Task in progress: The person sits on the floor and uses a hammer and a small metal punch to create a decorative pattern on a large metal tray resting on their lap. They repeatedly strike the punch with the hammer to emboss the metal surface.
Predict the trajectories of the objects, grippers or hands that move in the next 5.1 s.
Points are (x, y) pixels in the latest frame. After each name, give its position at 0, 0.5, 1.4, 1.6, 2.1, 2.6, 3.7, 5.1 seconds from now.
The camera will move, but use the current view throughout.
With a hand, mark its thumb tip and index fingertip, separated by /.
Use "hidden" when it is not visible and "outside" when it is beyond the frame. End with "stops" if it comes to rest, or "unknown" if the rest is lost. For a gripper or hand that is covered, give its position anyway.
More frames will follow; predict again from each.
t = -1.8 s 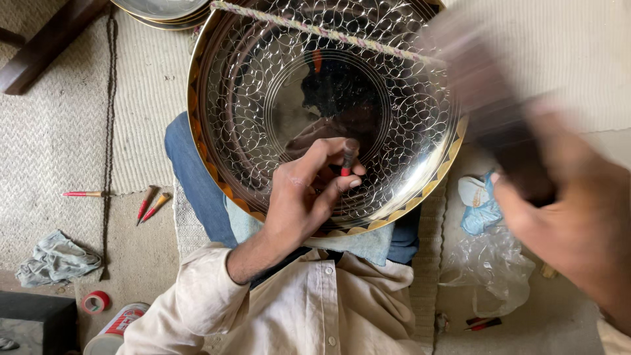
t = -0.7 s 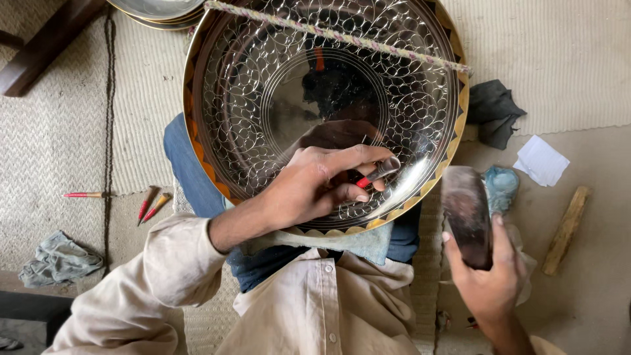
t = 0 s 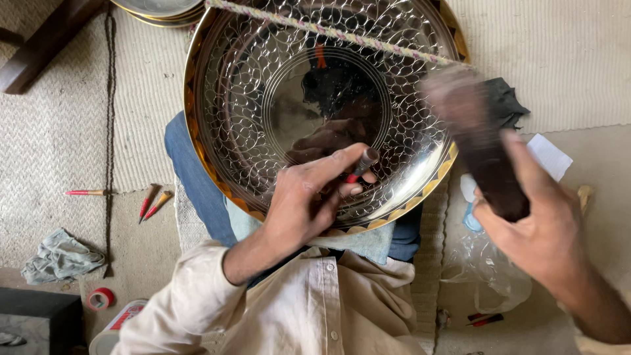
dark wooden mallet: (480, 146) (409, 144) (468, 189) (451, 233) (446, 162) (411, 120) (481, 246) (405, 127)
metal punch with red band: (359, 170) (334, 174) (382, 189) (387, 212) (365, 180) (331, 174) (382, 216) (327, 181)
left hand: (346, 181)/(365, 142) (344, 185)/(332, 143) (352, 198)/(405, 167) (344, 212)/(415, 197) (351, 194)/(374, 154) (343, 190)/(331, 152) (345, 216)/(406, 202) (336, 199)/(329, 167)
right hand: (472, 206)/(489, 144) (483, 185)/(427, 126) (477, 233)/(507, 179) (453, 252)/(482, 229) (463, 212)/(478, 146) (470, 172)/(423, 111) (453, 264)/(489, 241) (471, 188)/(424, 116)

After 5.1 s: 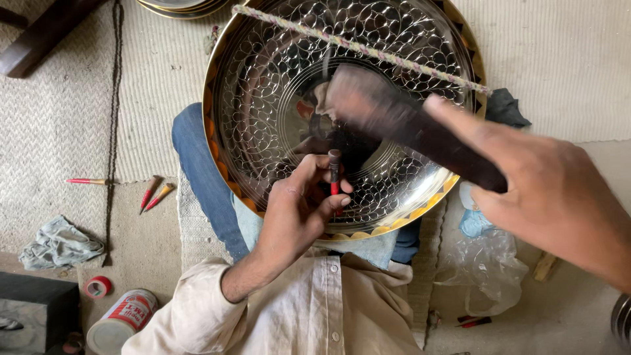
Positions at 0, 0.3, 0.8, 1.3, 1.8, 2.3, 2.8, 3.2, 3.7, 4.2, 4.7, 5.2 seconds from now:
dark wooden mallet: (416, 128) (459, 117) (447, 191) (442, 228) (489, 134) (434, 163) (450, 195) (540, 299) (460, 251) (495, 287) (437, 252) (458, 216)
metal punch with red band: (335, 179) (351, 179) (380, 196) (384, 217) (353, 177) (354, 185) (372, 196) (382, 225) (386, 218) (383, 222) (378, 220) (370, 200)
left hand: (344, 198)/(338, 166) (343, 197)/(354, 162) (356, 195)/(394, 176) (339, 218)/(407, 215) (347, 195)/(355, 156) (353, 198)/(362, 156) (360, 198)/(392, 179) (352, 222)/(411, 223) (349, 218)/(413, 210) (358, 228)/(405, 220) (341, 219)/(404, 227) (327, 207)/(388, 186)
right hand: (479, 191)/(436, 118) (496, 175)/(495, 95) (465, 238)/(472, 169) (447, 261)/(473, 230) (479, 204)/(488, 134) (496, 193)/(459, 125) (459, 235)/(484, 187) (463, 283)/(553, 288) (437, 279)/(479, 253) (444, 282)/(520, 273) (428, 284)/(472, 257) (463, 252)/(498, 205)

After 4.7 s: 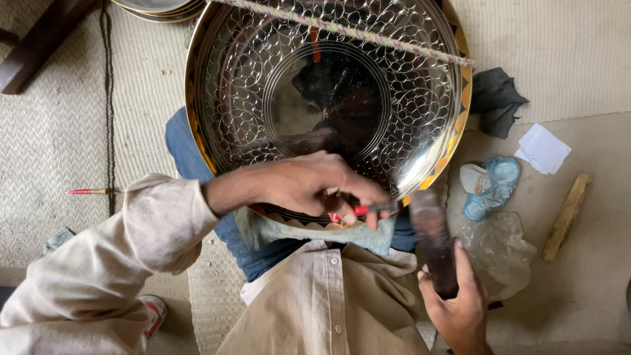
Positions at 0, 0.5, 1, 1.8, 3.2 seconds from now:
dark wooden mallet: (434, 243) (451, 203) (401, 156) (540, 293) (460, 223)
metal punch with red band: (368, 209) (361, 191) (329, 175) (378, 210) (379, 168)
left hand: (332, 210)/(394, 215) (319, 200)/(378, 176) (325, 190)/(337, 164) (350, 205)/(405, 202) (353, 175)/(412, 154)
right hand: (427, 275)/(468, 244) (459, 240)/(490, 189) (471, 199)/(441, 135) (458, 275)/(540, 274) (433, 253)/(482, 227)

